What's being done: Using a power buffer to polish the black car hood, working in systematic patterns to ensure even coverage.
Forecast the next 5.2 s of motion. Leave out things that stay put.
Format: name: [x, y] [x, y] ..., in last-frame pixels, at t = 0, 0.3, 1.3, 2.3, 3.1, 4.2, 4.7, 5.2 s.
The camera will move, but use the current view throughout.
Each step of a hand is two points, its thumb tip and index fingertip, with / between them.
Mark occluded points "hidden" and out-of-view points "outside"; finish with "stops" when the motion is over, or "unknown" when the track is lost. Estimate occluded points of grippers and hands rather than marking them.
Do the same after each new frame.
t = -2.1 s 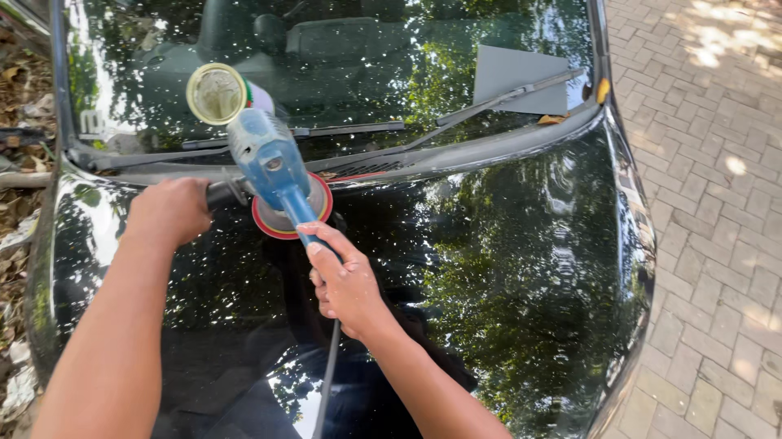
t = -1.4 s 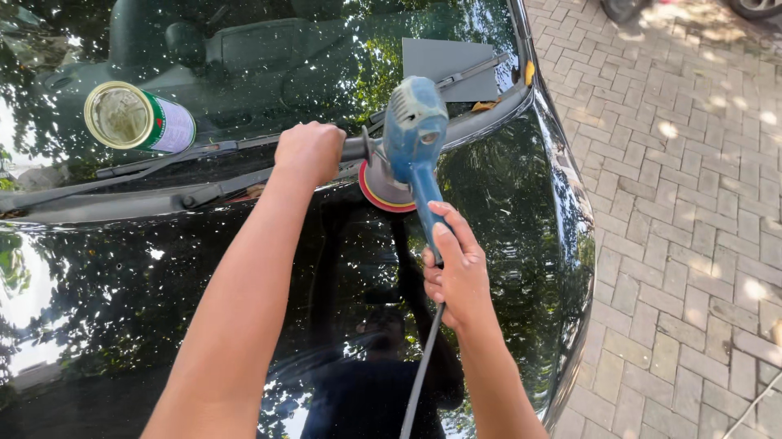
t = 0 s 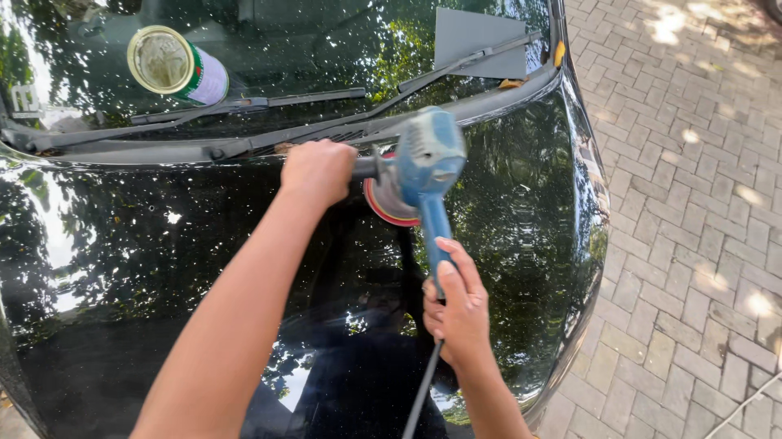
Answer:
blue power buffer with red pad: [424, 177] [417, 191] [316, 180] [294, 169] [419, 155] [250, 205] [407, 175] [374, 175]
left hand: [329, 186]/[340, 180] [325, 200]/[335, 193] [232, 213]/[237, 204] [206, 202]/[213, 197] [330, 161]/[334, 162] [175, 249]/[180, 237] [323, 184]/[324, 180] [288, 193]/[292, 190]
right hand: [442, 272]/[436, 248] [438, 289]/[430, 265] [357, 278]/[345, 253] [328, 259]/[318, 236] [440, 250]/[436, 226] [302, 295]/[287, 274] [431, 276]/[425, 248] [403, 272]/[398, 246]

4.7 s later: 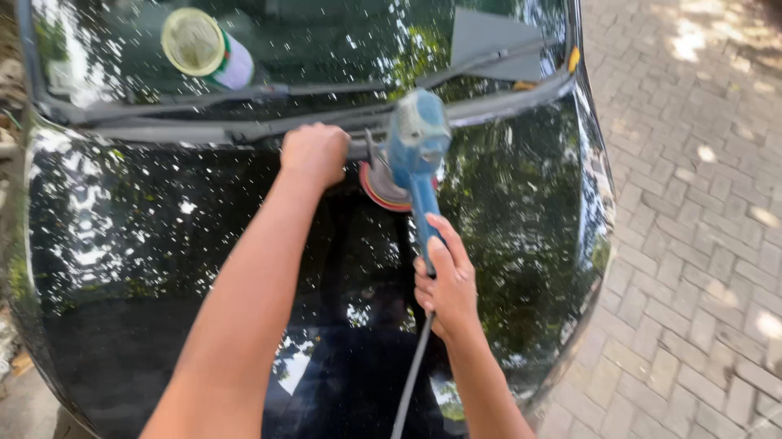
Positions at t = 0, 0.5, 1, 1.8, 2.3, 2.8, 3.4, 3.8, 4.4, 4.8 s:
blue power buffer with red pad: [415, 156] [385, 154] [264, 170] [431, 157] [282, 184] [249, 210] [431, 203] [356, 216] [213, 244] [363, 195]
left hand: [336, 164]/[337, 161] [302, 170]/[306, 168] [187, 212]/[193, 208] [346, 161]/[348, 162] [204, 223]/[212, 211] [169, 253]/[175, 246] [341, 203]/[351, 196] [261, 236]/[275, 226] [140, 289]/[141, 287] [273, 217]/[285, 208]
right hand: [433, 248]/[429, 224] [407, 244]/[404, 220] [302, 258]/[292, 236] [445, 249]/[442, 223] [320, 272]/[311, 251] [295, 298]/[280, 277] [441, 304]/[437, 276] [372, 320]/[364, 291] [262, 332]/[246, 310] [383, 298]/[377, 271]

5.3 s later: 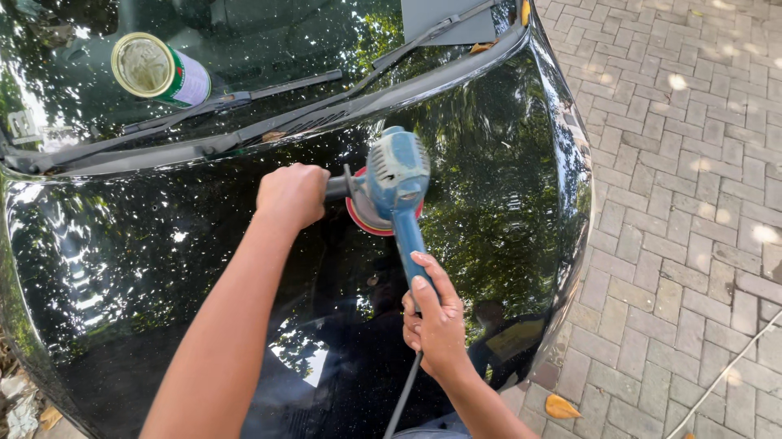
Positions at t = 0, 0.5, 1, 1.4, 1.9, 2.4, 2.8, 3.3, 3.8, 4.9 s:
blue power buffer with red pad: [396, 193] [239, 242] [314, 201] [390, 185] [350, 194] [260, 223] [351, 185] [388, 184] [418, 203] [428, 221]
left hand: [307, 212]/[318, 205] [172, 298]/[175, 293] [234, 246]/[242, 238] [304, 207]/[313, 200] [261, 231]/[267, 224] [197, 278]/[196, 268] [268, 219]/[274, 214] [296, 206]/[302, 206] [331, 226]/[337, 214] [337, 239]/[346, 234]
right hand: [417, 287]/[411, 263] [297, 321]/[280, 302] [359, 289]/[347, 269] [417, 275]/[408, 253] [387, 283]/[377, 259] [318, 301]/[304, 281] [385, 272]/[376, 251] [416, 273]/[408, 252] [445, 297]/[438, 277] [455, 321]/[447, 299]

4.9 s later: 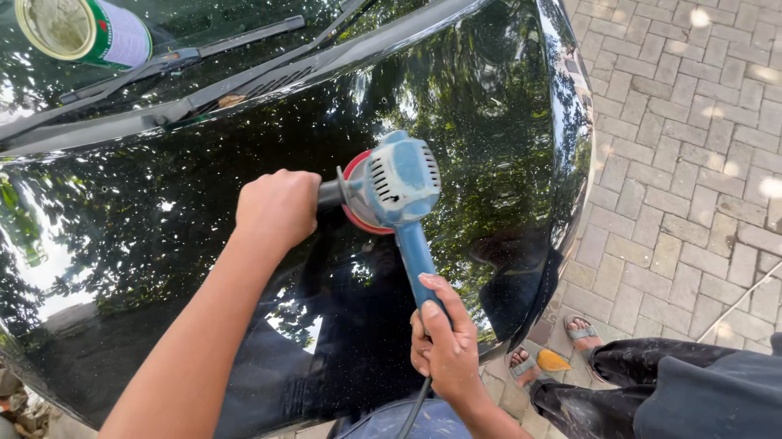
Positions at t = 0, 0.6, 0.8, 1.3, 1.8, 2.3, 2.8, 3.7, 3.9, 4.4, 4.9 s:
blue power buffer with red pad: [396, 200] [208, 289] [206, 281] [397, 217] [259, 272] [298, 250] [352, 186] [252, 148] [336, 120] [249, 149] [156, 162]
left hand: [293, 224]/[304, 217] [126, 331]/[136, 318] [131, 352]/[145, 343] [300, 239]/[310, 233] [170, 339]/[189, 319] [205, 304]/[214, 295] [253, 220]/[263, 207] [177, 208]/[179, 197] [246, 163]/[250, 156] [177, 204]/[178, 198] [103, 235]/[102, 238]
right hand: [426, 313]/[418, 288] [284, 359]/[265, 340] [289, 368]/[267, 349] [430, 329]/[423, 305] [325, 374]/[310, 355] [356, 366]/[344, 340] [381, 300]/[374, 272] [312, 248]/[297, 234] [376, 232]/[364, 209] [308, 242]/[291, 229] [234, 246]/[214, 236]

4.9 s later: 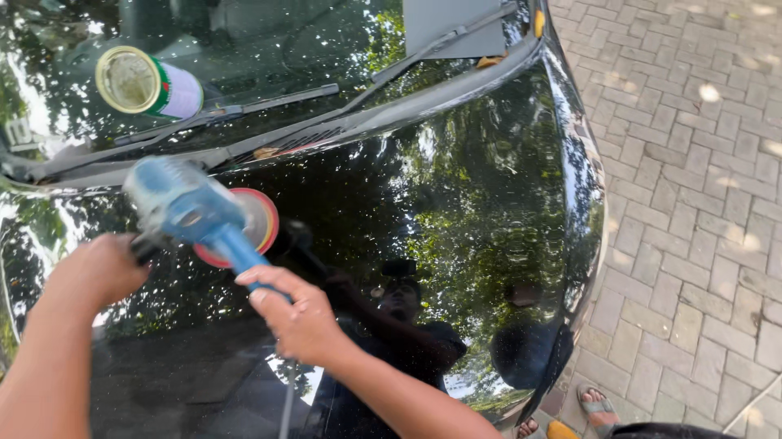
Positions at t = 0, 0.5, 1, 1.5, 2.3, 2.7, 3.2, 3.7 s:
blue power buffer with red pad: [199, 218] [367, 140] [202, 182] [232, 143] [266, 187] [160, 251] [308, 194] [382, 199]
left hand: [140, 279]/[138, 280] [286, 177]/[286, 168] [144, 235]/[138, 213] [161, 206]/[170, 192] [196, 232]/[200, 209] [105, 316]/[98, 307] [225, 231]/[237, 220] [284, 214]/[300, 208]
right hand: [260, 304]/[243, 294] [396, 234]/[387, 217] [251, 262]/[237, 246] [274, 224]/[260, 209] [303, 280]/[290, 259] [219, 330]/[197, 325] [346, 295]/[333, 274] [398, 313]/[389, 290]

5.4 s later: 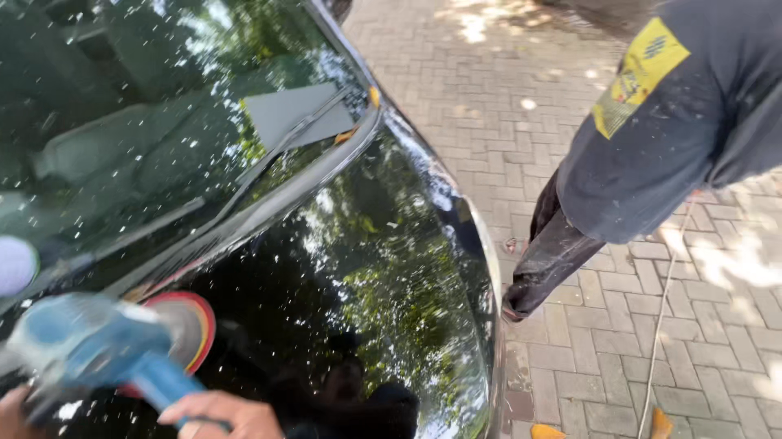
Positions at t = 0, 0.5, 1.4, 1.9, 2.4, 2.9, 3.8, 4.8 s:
blue power buffer with red pad: [112, 350] [190, 300] [137, 300] [255, 244] [25, 437] [157, 363] outside [313, 336]
right hand: [191, 426]/[175, 419] [244, 377]/[232, 366] [211, 372]/[191, 363] [299, 332]/[283, 316] outside outside outside outside/[366, 423]

